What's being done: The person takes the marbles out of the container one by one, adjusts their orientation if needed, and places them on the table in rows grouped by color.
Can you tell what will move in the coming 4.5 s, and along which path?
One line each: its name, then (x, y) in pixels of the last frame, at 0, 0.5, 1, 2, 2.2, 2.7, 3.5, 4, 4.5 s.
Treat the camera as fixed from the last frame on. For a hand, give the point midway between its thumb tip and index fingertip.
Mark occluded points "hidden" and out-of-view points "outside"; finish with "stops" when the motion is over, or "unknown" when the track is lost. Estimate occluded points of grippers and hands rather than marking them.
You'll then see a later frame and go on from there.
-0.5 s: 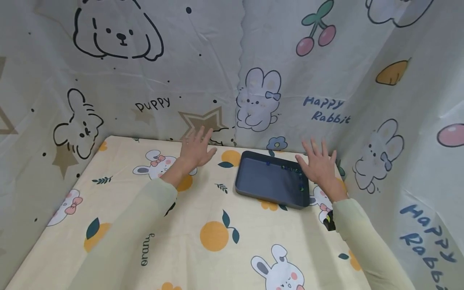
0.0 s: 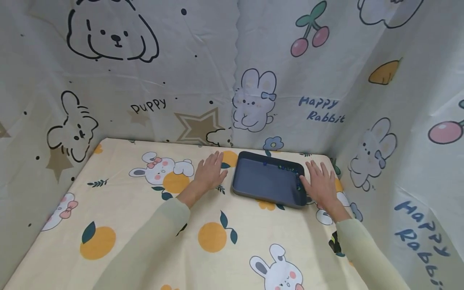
dark rectangular tray: (269, 179) (269, 179) (269, 179) (270, 179) (270, 179) (265, 178) (256, 176) (247, 174) (240, 174)
left hand: (224, 161) (232, 168) (237, 170) stops
right hand: (301, 169) (304, 180) (301, 183) stops

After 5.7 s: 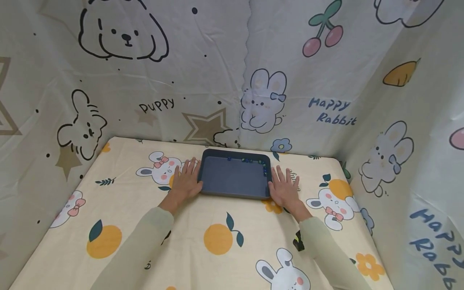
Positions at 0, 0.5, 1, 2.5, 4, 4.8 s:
blue glass marble: (229, 159) (229, 159) (229, 159) (229, 159) (229, 159) (216, 157)

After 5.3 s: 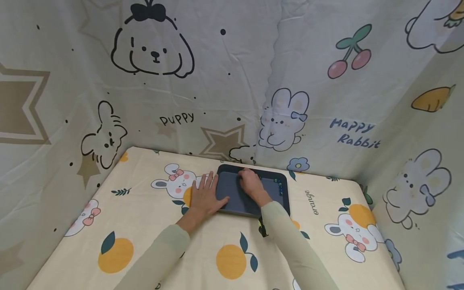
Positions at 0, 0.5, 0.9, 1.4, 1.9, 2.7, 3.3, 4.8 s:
blue glass marble: (240, 174) (244, 180) (243, 199) (235, 226) (231, 233) stops
right hand: (240, 177) (242, 180) (242, 198) (235, 225) (231, 231) (229, 231) (232, 226) (256, 175)

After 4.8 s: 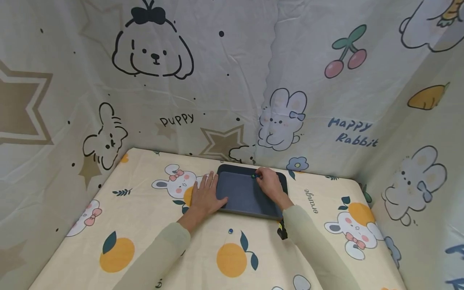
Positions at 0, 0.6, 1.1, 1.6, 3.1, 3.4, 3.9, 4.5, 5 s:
blue glass marble: (257, 175) (256, 176) (256, 176) (256, 176) (247, 220) (245, 227) stops
right hand: (256, 175) (255, 175) (255, 176) (255, 175) (246, 219) (245, 225) (244, 229) stops

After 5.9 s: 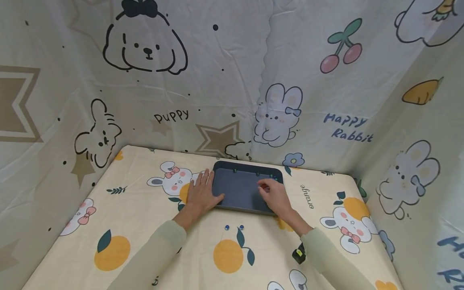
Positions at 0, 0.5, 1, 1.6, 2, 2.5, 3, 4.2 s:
blue glass marble: hidden hidden (271, 179) hidden hidden hidden (270, 184) (258, 231)
right hand: (257, 185) (268, 177) (270, 179) (271, 182) (271, 183) (271, 184) (267, 185) (256, 228)

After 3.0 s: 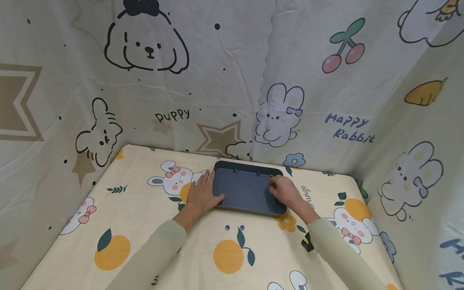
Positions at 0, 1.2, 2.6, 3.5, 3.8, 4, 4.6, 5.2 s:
blue glass marble: (271, 184) (258, 232) stops
right hand: (268, 186) (257, 229) (254, 228) (262, 206) (268, 186) (270, 180) stops

